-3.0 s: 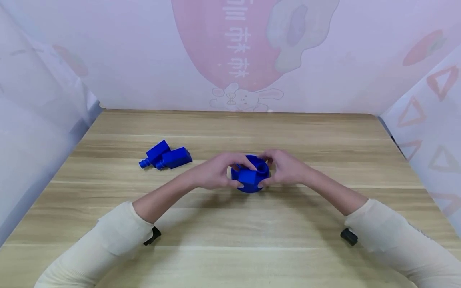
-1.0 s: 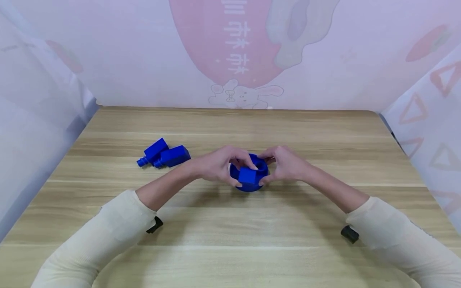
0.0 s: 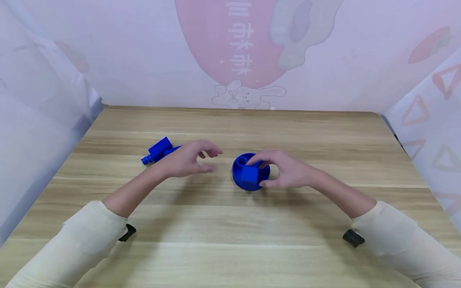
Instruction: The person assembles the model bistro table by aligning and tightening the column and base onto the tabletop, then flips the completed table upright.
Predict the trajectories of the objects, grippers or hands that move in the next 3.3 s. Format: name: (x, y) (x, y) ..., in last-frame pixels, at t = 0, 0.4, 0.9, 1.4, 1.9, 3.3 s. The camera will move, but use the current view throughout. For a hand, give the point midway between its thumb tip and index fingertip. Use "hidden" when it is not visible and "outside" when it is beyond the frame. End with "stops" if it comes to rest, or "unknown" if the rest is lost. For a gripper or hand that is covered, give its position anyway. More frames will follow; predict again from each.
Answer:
blue square leg with threaded tip: (250, 175) (250, 176) (258, 172) (260, 170) (262, 166) (263, 158)
blue square leg with threaded tip: (173, 152) (173, 152) (180, 154) (180, 155) (181, 154) (209, 154)
left hand: (210, 161) (194, 155) (186, 154) (186, 155) (182, 153) (204, 147)
right hand: (245, 175) (239, 178) (247, 173) (246, 171) (251, 166) (254, 157)

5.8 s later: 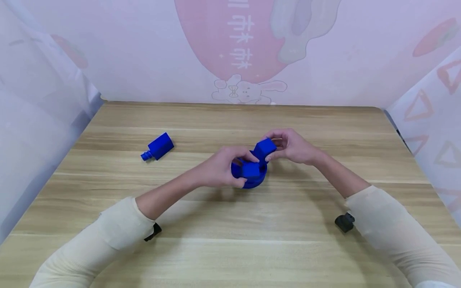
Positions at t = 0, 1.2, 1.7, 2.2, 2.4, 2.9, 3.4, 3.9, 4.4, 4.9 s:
blue square leg with threaded tip: (250, 171) (243, 168) (243, 166) (243, 165) (246, 164) (250, 164) (251, 165) (250, 172) (250, 172) (247, 173)
left hand: (243, 171) (237, 168) (236, 164) (239, 163) (239, 161) (243, 161) (244, 163) (246, 173) (246, 173) (240, 174)

